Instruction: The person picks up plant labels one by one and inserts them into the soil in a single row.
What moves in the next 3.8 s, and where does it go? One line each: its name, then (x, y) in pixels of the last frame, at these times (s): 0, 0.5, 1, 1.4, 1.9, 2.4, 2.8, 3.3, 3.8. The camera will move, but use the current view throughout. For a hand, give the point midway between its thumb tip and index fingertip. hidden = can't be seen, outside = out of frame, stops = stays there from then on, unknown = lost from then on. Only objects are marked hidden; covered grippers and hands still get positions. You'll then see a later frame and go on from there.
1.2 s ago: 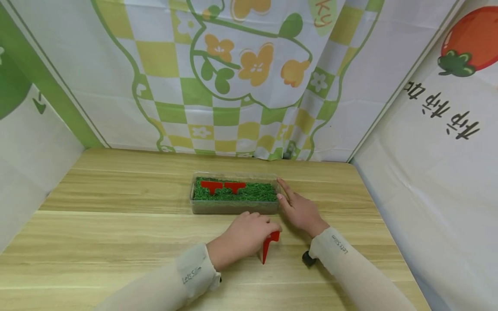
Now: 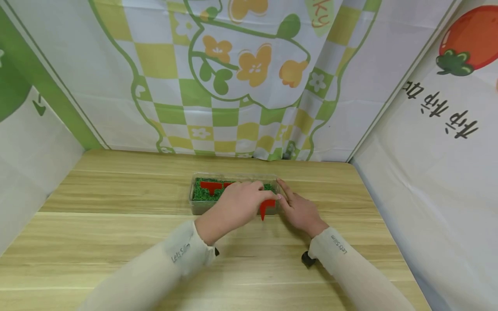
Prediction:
red T-shaped plant label: (265, 206) (264, 189) (263, 181) (264, 184) stops
left hand: (260, 199) (261, 182) (258, 176) (259, 180) (258, 182) (260, 184) (260, 183) (253, 177) (219, 173)

